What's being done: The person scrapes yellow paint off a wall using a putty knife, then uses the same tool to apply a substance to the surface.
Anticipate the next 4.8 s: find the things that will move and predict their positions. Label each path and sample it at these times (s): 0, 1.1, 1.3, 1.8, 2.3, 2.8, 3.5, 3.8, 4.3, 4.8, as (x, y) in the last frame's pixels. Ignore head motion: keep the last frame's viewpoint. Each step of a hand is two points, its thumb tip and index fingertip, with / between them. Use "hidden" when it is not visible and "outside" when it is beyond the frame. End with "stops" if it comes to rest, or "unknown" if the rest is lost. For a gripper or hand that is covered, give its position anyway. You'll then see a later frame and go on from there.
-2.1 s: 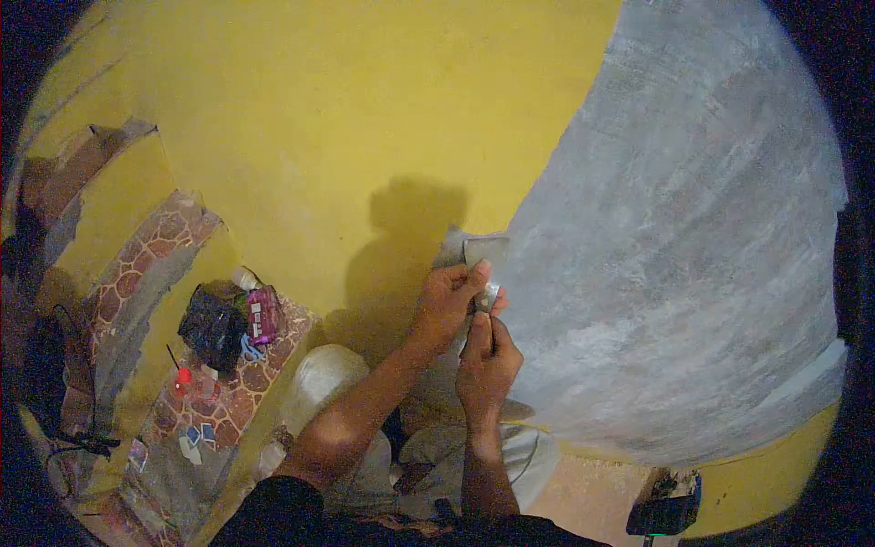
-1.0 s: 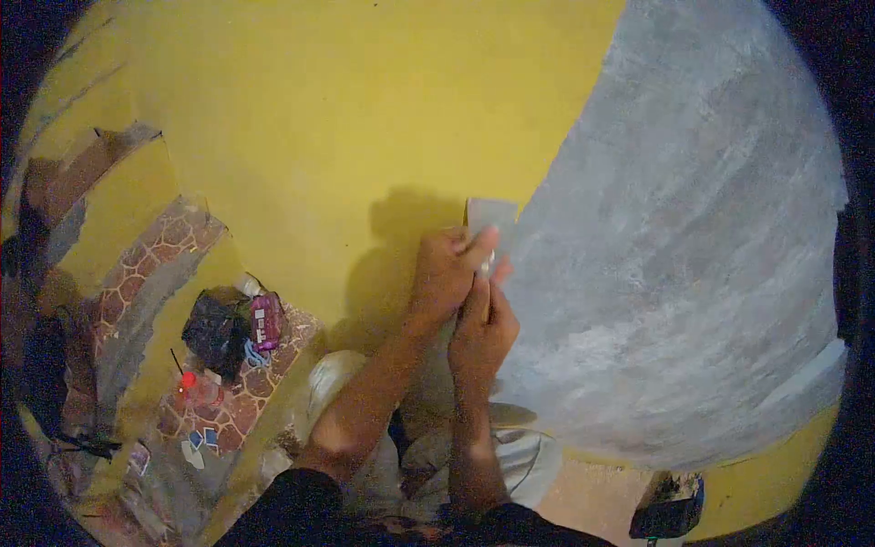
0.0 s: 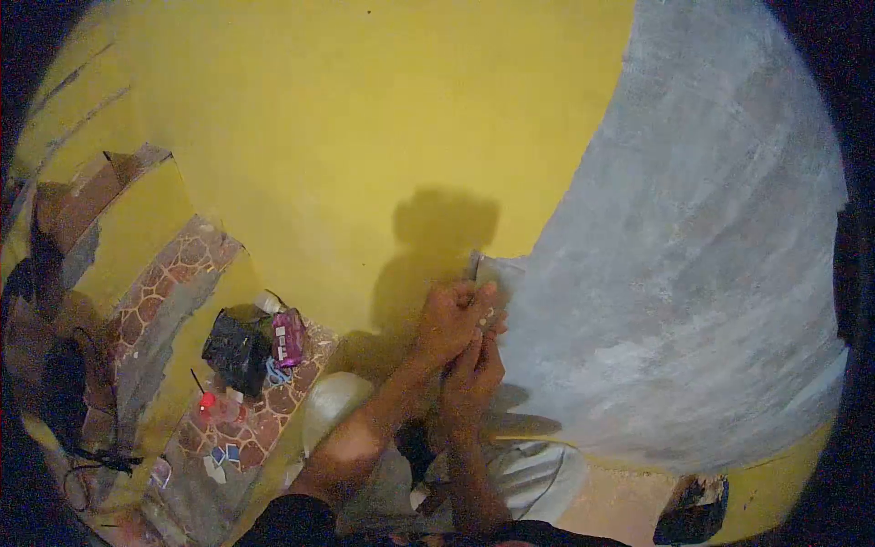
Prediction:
metal putty knife: (489, 304) (485, 303) (486, 300) (496, 245) (489, 305) (489, 301) (488, 300) (493, 297) (524, 299) (487, 302)
left hand: (492, 288)/(493, 309) (489, 289)/(495, 305) (496, 288)/(493, 304) (499, 231)/(502, 256) (475, 286)/(479, 299) (491, 287)/(499, 307) (489, 287)/(493, 309) (492, 278)/(501, 304) (436, 343)/(425, 331) (479, 279)/(491, 302)
right hand: (477, 334)/(465, 328) (479, 332)/(470, 329) (475, 326)/(462, 328) (500, 280)/(490, 277) (481, 340)/(466, 350) (486, 330)/(472, 327) (483, 327)/(466, 334) (493, 318)/(484, 322) (515, 326)/(505, 343) (477, 330)/(463, 336)

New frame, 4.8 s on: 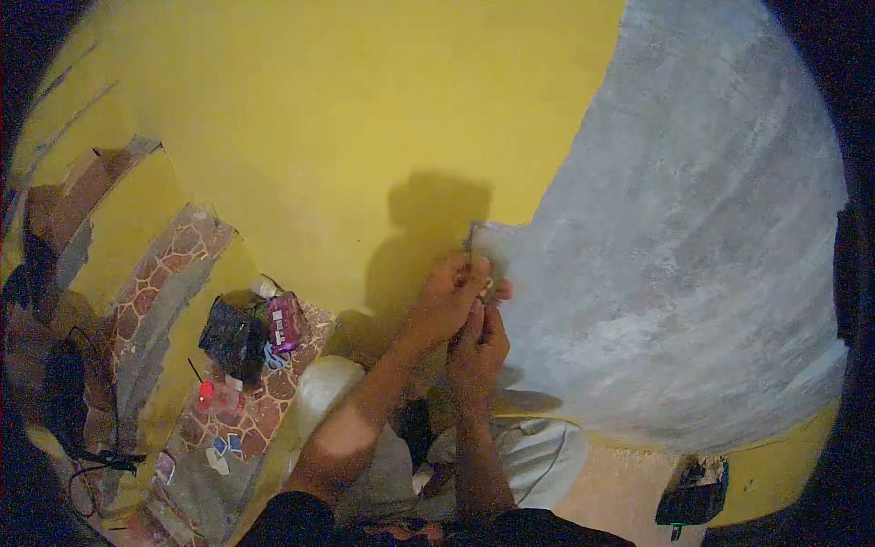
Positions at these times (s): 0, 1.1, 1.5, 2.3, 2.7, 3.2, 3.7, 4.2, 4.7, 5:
metal putty knife: (487, 273) (476, 269) (479, 278) (483, 262) (510, 272) (494, 271) (504, 227) (503, 276) (503, 273) (508, 235)
left hand: (479, 250)/(491, 274) (491, 247)/(481, 260) (479, 266)/(484, 280) (485, 250)/(482, 270) (462, 238)/(482, 259) (494, 258)/(498, 283) (502, 213)/(512, 243) (502, 257)/(512, 279) (501, 254)/(510, 285) (501, 220)/(510, 246)
right hand: (477, 303)/(463, 310) (452, 299)/(448, 291) (470, 305)/(454, 308) (473, 286)/(454, 290) (507, 297)/(491, 312) (491, 301)/(472, 305) (516, 260)/(496, 271) (499, 304)/(479, 315) (499, 299)/(479, 307) (509, 257)/(494, 274)

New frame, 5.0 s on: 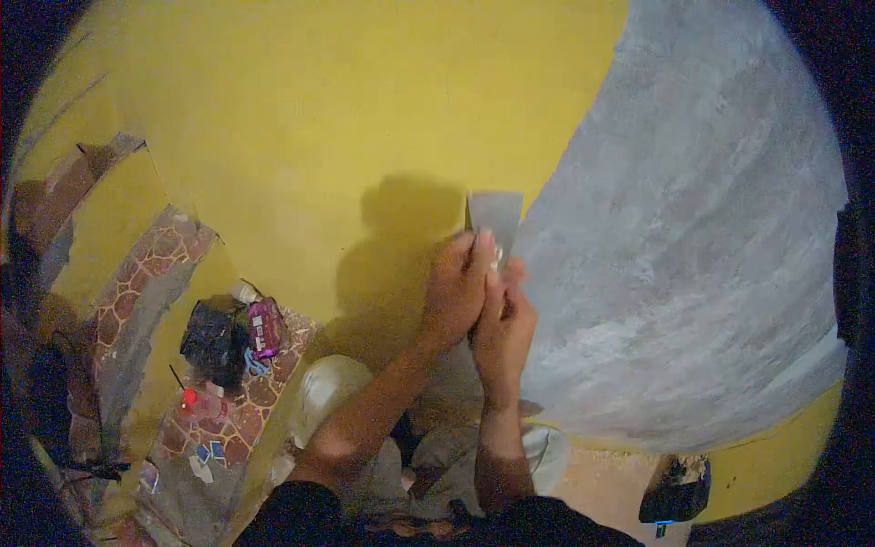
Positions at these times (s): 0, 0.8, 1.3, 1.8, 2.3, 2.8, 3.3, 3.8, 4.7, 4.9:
metal putty knife: (494, 248) (480, 282) (481, 283) (486, 252) (479, 284) (484, 284) (481, 282) (487, 216) (487, 282) (490, 254)
left hand: (487, 233)/(494, 257) (481, 265)/(491, 287) (479, 263)/(483, 295) (475, 240)/(483, 264) (477, 266)/(487, 290) (476, 259)/(490, 287) (477, 265)/(485, 296) (477, 202)/(499, 232) (486, 270)/(486, 294) (489, 239)/(494, 268)
right hand: (494, 268)/(478, 284) (476, 310)/(457, 316) (475, 308)/(456, 318) (489, 278)/(477, 299) (470, 309)/(451, 329) (480, 305)/(462, 327) (473, 307)/(456, 318) (488, 245)/(477, 263) (486, 304)/(464, 318) (498, 272)/(479, 296)

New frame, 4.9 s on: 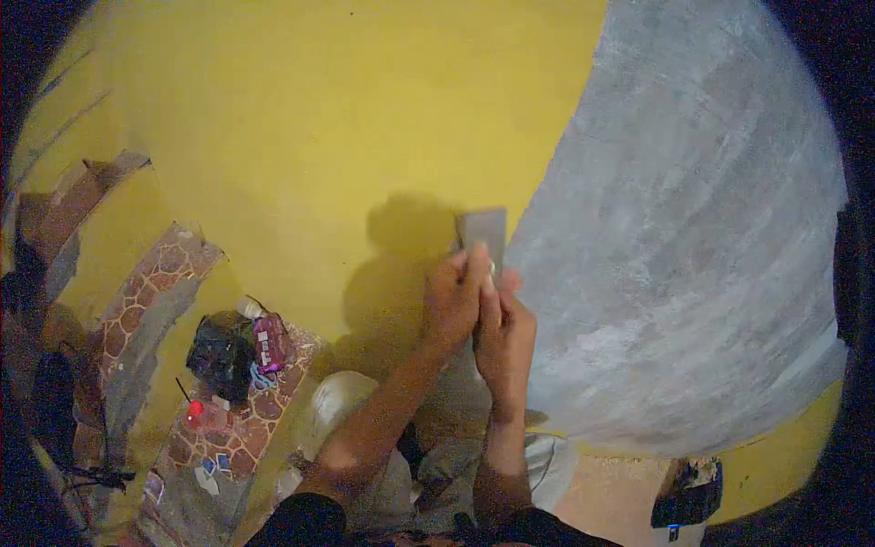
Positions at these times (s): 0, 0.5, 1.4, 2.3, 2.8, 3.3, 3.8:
metal putty knife: (485, 263) (496, 295) (486, 293) (496, 278) (482, 297) (470, 293) (463, 289)
left hand: (483, 248)/(490, 276) (488, 283)/(492, 304) (487, 278)/(495, 297) (499, 254)/(501, 285) (482, 279)/(490, 305) (473, 272)/(480, 300) (463, 272)/(471, 295)
right hand: (493, 280)/(476, 304) (492, 323)/(472, 332) (481, 323)/(465, 335) (498, 302)/(475, 321) (480, 325)/(465, 329) (464, 320)/(448, 331) (453, 318)/(438, 321)

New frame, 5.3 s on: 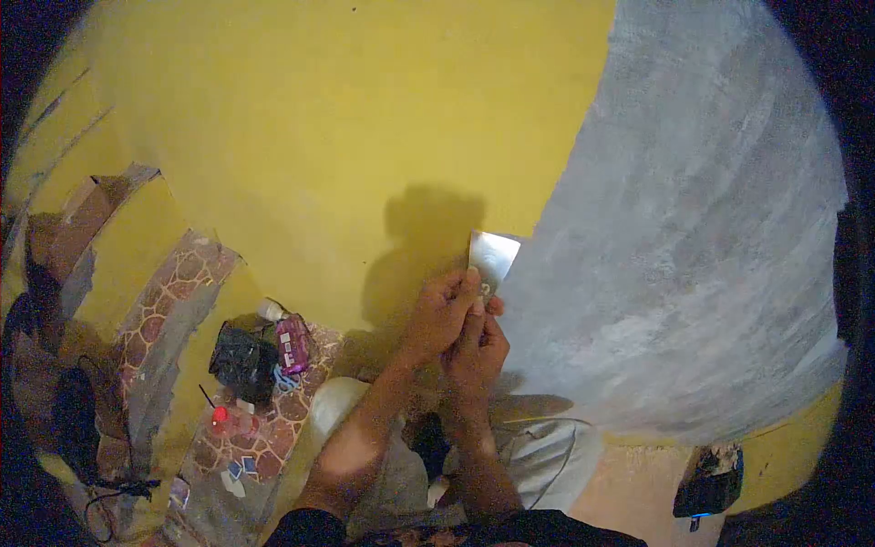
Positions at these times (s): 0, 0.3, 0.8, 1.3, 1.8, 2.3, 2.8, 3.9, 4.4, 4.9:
metal putty knife: (484, 280) (483, 282) (485, 278) (486, 275) (504, 265) (492, 279) (493, 278) (514, 285) (512, 276) (506, 282)
left hand: (478, 272)/(484, 293) (483, 265)/(490, 288) (487, 257)/(477, 284) (486, 250)/(484, 283) (490, 285)/(483, 288) (488, 253)/(498, 276) (496, 263)/(500, 293) (515, 268)/(520, 288) (511, 251)/(522, 279) (508, 264)/(507, 298)
right hand: (479, 301)/(460, 312) (480, 308)/(458, 312) (480, 302)/(455, 311) (478, 295)/(457, 306) (498, 292)/(482, 312) (484, 305)/(467, 314) (491, 305)/(467, 321) (514, 306)/(495, 319) (514, 296)/(499, 315) (502, 306)/(482, 324)

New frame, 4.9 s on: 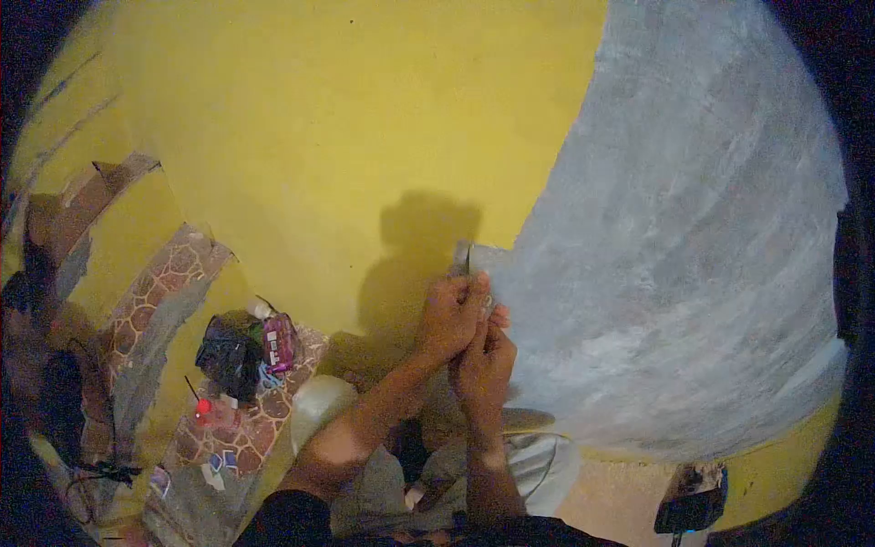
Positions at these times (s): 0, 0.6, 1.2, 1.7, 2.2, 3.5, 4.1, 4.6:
metal putty knife: (485, 293) (491, 295) (484, 274) (472, 290) (470, 288) stops
left hand: (487, 276)/(485, 308) (490, 264)/(500, 295) (448, 254)/(462, 266) (438, 269)/(441, 274) (468, 271)/(477, 310) (462, 263)/(451, 291) (459, 278)/(465, 305) (466, 272)/(465, 307)
right hand: (480, 316)/(460, 333) (493, 312)/(475, 330) (483, 292)/(464, 309) (468, 318)/(449, 331) (465, 313)/(449, 321) (454, 309)/(441, 305) (453, 314)/(433, 320) (461, 301)/(442, 307)

